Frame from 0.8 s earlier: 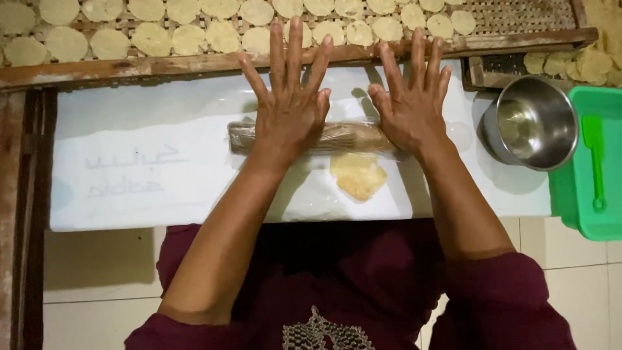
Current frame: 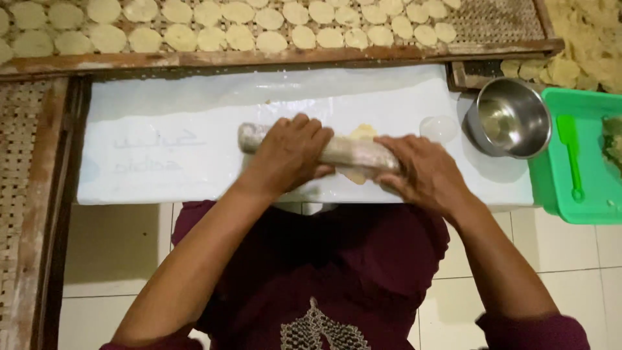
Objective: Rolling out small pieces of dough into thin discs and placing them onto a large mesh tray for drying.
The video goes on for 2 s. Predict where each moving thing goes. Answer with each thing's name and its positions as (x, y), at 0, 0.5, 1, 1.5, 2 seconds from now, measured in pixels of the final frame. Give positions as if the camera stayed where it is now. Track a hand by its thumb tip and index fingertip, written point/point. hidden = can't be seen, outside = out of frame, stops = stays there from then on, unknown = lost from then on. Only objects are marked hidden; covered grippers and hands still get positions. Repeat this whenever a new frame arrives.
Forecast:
plastic-wrapped wooden rolling pin: (328, 151) (322, 152) (325, 138) (330, 136) (319, 147)
left hand: (329, 174)/(324, 136) (338, 145)/(334, 112) (329, 115)/(336, 73) (329, 97)/(327, 58) (325, 125)/(318, 87)
right hand: (382, 181)/(376, 139) (380, 141)/(370, 116) (378, 115)/(377, 87) (372, 99)/(377, 71) (374, 123)/(373, 93)

